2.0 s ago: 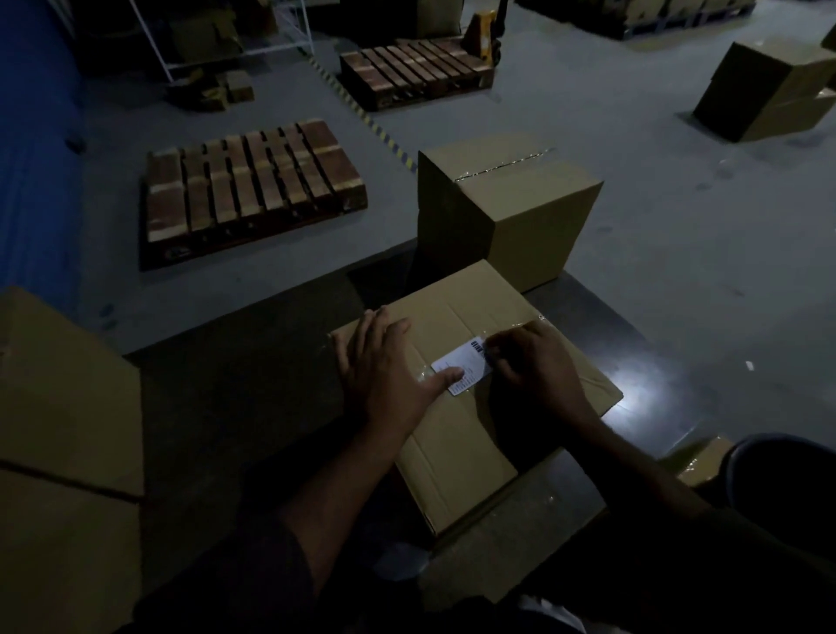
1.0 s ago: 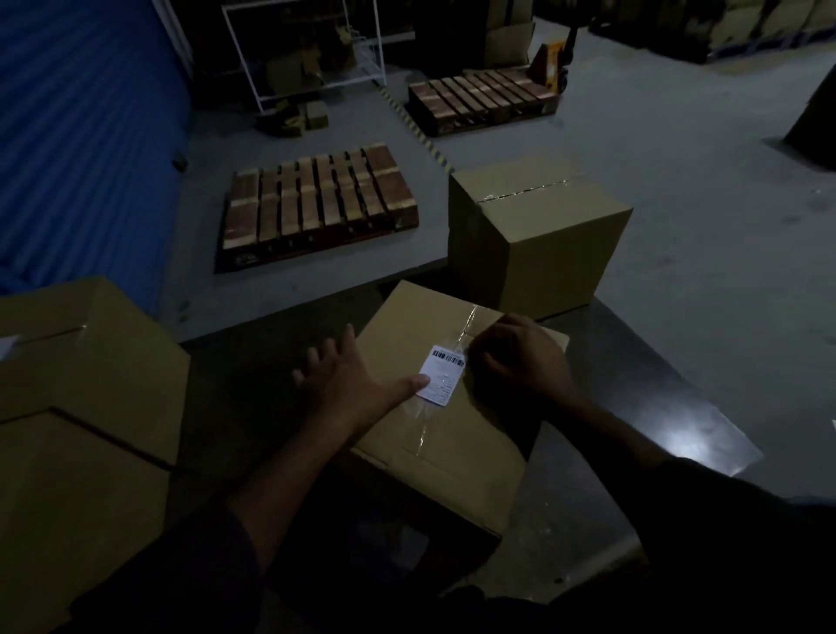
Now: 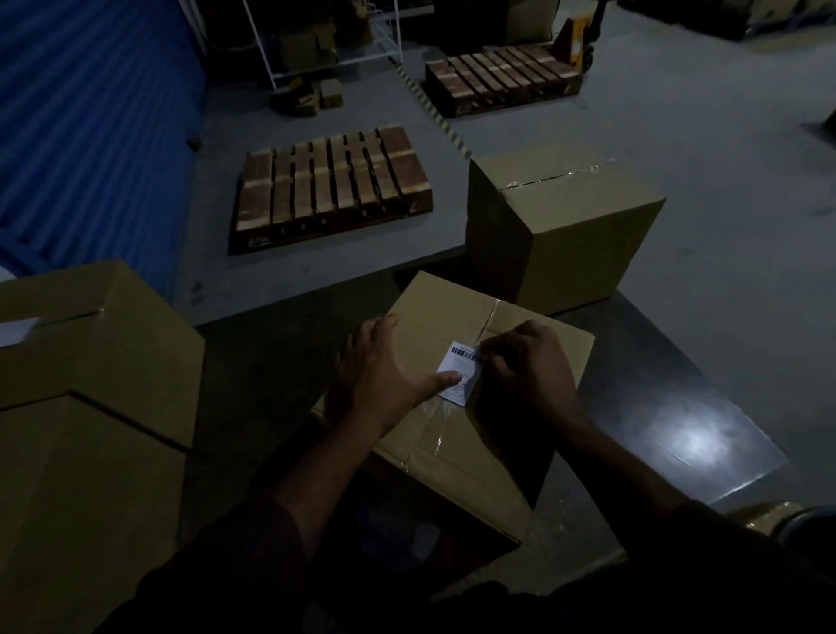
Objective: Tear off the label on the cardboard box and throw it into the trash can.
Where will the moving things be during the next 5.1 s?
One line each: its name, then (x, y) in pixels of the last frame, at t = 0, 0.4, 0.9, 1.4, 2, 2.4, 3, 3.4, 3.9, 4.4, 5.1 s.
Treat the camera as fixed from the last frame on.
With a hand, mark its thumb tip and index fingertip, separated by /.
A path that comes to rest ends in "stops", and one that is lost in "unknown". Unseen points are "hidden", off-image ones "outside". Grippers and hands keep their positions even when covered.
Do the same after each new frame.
cardboard box: (451, 416) (453, 416) (452, 414) (449, 408) (478, 407) (477, 408) (484, 400) (473, 422) (471, 422) (471, 422) (468, 415)
white barcode label: (458, 374) (458, 373) (460, 375) (461, 373) (476, 370) (476, 372) (474, 367) (471, 377) stops
left hand: (459, 367)/(393, 308) (460, 367)/(391, 308) (461, 367)/(392, 310) (461, 366)/(383, 311) (478, 366)/(402, 306) (477, 365)/(414, 307) (478, 362)/(430, 282) (463, 362)/(387, 319) (465, 362)/(388, 321) (465, 362)/(387, 322) (446, 353)/(378, 319)
right hand: (488, 346)/(482, 342) (490, 346)/(482, 351) (494, 349)/(489, 355) (492, 366)/(512, 331) (497, 356)/(495, 338) (502, 349)/(498, 340) (500, 398)/(505, 374) (490, 346)/(481, 339) (477, 360)/(471, 350) (487, 364)/(483, 354) (517, 391)/(514, 368)

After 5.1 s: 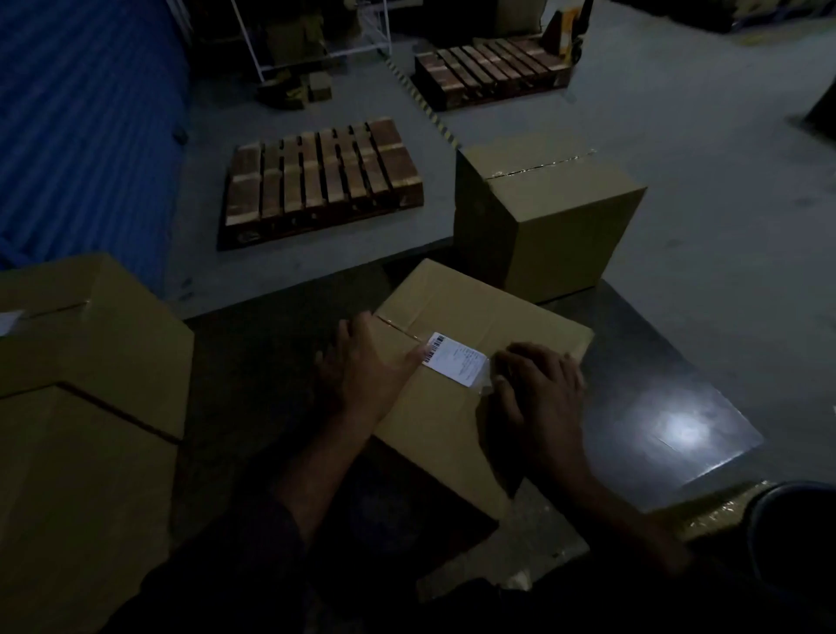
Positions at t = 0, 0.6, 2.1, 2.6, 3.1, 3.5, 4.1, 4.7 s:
white barcode label: (455, 359) (441, 359) (436, 367) stops
left hand: (432, 339)/(365, 308) (442, 336)/(372, 294) (412, 348)/(375, 308) (425, 346)/(400, 332) stops
right hand: (500, 373)/(498, 353) (474, 354)/(468, 338) (466, 354)/(465, 336) (459, 354)/(461, 341) (461, 358)/(460, 348) (461, 357)/(461, 343) (467, 368)/(465, 360) (471, 368)/(467, 356)

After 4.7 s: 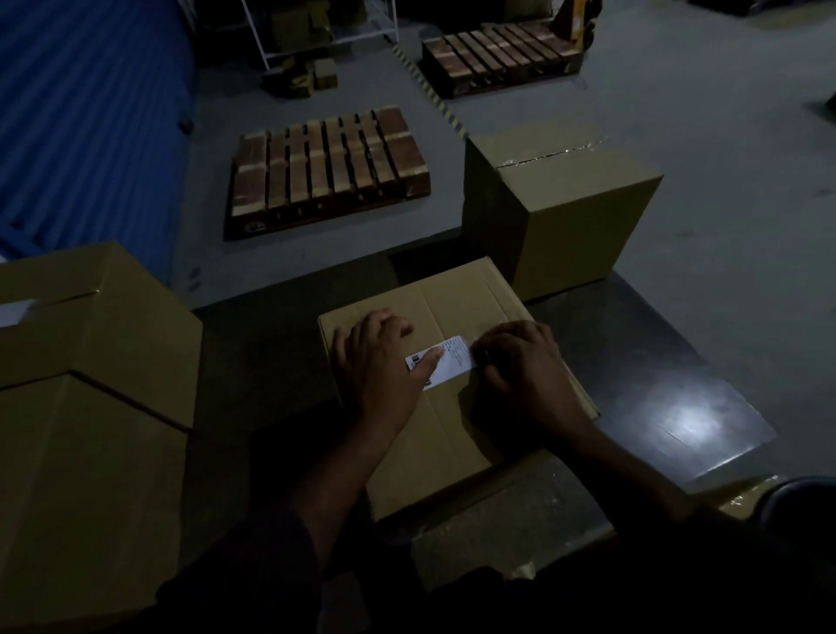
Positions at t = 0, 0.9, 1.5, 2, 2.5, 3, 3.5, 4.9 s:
white barcode label: (441, 362) (443, 360) (444, 360) (445, 360) (445, 360) (443, 362) (443, 360) (461, 345)
left hand: (435, 341)/(408, 327) (420, 333)/(407, 327) (421, 335)/(409, 328) (421, 335)/(409, 329) (415, 334)/(408, 327) (413, 333)/(408, 326) (412, 338)/(427, 330) (392, 336)/(405, 325)
right hand: (481, 360)/(477, 348) (471, 338)/(461, 324) (467, 324)/(472, 318) (466, 327)/(464, 325) (470, 324)/(470, 324) (457, 348)/(464, 320) (458, 331)/(471, 313) (491, 325)/(485, 328)

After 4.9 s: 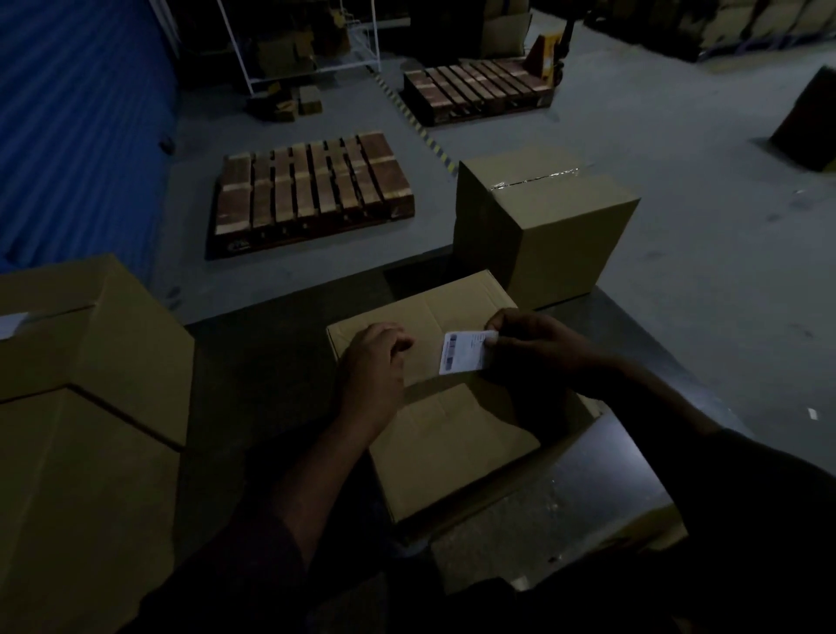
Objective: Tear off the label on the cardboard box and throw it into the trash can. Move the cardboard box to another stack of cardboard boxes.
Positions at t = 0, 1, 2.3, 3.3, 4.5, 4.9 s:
cardboard box: (455, 405) (432, 401) (432, 401) (449, 398) (407, 247) (415, 262)
white barcode label: (468, 352) (762, 481) hidden hidden hidden hidden
left hand: (399, 345)/(410, 334) (739, 472)/(727, 418) (687, 419)/(668, 376) (414, 389)/(404, 365) (368, 207)/(329, 195) (381, 220)/(338, 209)
right hand: (497, 332)/(489, 335) (797, 516)/(791, 505) (682, 417)/(685, 419) (478, 380)/(483, 337) (464, 218)/(465, 182) (473, 251)/(480, 198)

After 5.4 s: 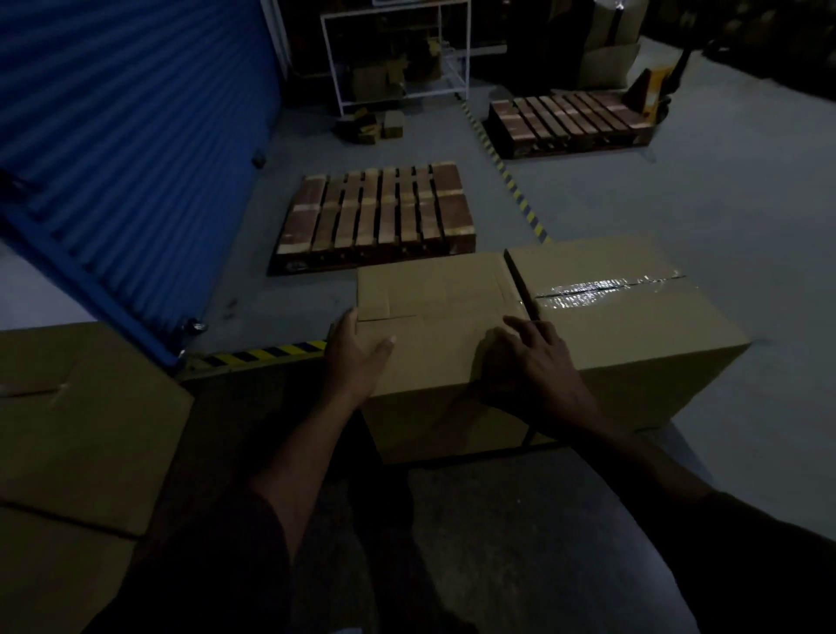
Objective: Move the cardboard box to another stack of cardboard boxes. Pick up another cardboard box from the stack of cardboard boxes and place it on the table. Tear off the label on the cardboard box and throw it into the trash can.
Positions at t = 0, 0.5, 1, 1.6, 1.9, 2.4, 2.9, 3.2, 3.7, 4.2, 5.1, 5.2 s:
cardboard box: (441, 350) (448, 367) stops
cardboard box: (55, 565) (55, 565) (55, 565) (67, 551) (96, 545) (178, 543) (348, 522) (444, 517) (481, 522) (507, 548) (497, 546) (493, 542)
white barcode label: hidden outside outside outside outside outside outside outside (497, 623) (487, 610) stops
left hand: (392, 329)/(353, 302) (251, 440)/(211, 409) outside outside outside outside outside outside/(272, 611) (433, 587)/(353, 516) (502, 593)/(436, 469) (488, 603)/(429, 471) (485, 599)/(426, 471)
right hand: (480, 390)/(497, 324) (261, 456)/(271, 392) outside outside outside outside/(7, 617) outside/(327, 625) outside/(531, 624) outside/(586, 611) (497, 596)/(499, 550) (486, 584)/(476, 538) (482, 576)/(477, 547)

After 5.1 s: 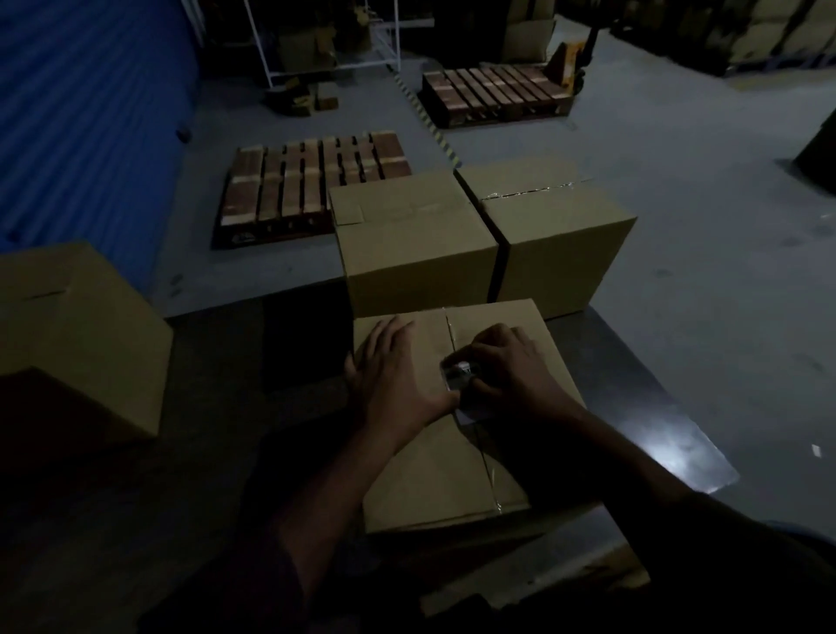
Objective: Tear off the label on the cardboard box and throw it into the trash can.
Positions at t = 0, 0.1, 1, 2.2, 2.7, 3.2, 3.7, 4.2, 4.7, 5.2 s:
left hand: (463, 381)/(411, 313) (461, 380)/(409, 313) (468, 353)/(413, 293) (471, 385)/(397, 316) (468, 385)/(398, 317) (472, 382)/(396, 317) (440, 374)/(351, 328) (456, 384)/(370, 316) stops
right hand: (461, 373)/(451, 354) (457, 372)/(452, 359) (501, 439)/(505, 399) (466, 377)/(461, 364) (460, 373)/(459, 364) (485, 378)/(486, 365) (503, 388)/(504, 378) (465, 385)/(467, 359) (455, 374)/(458, 355) (450, 371)/(447, 356)

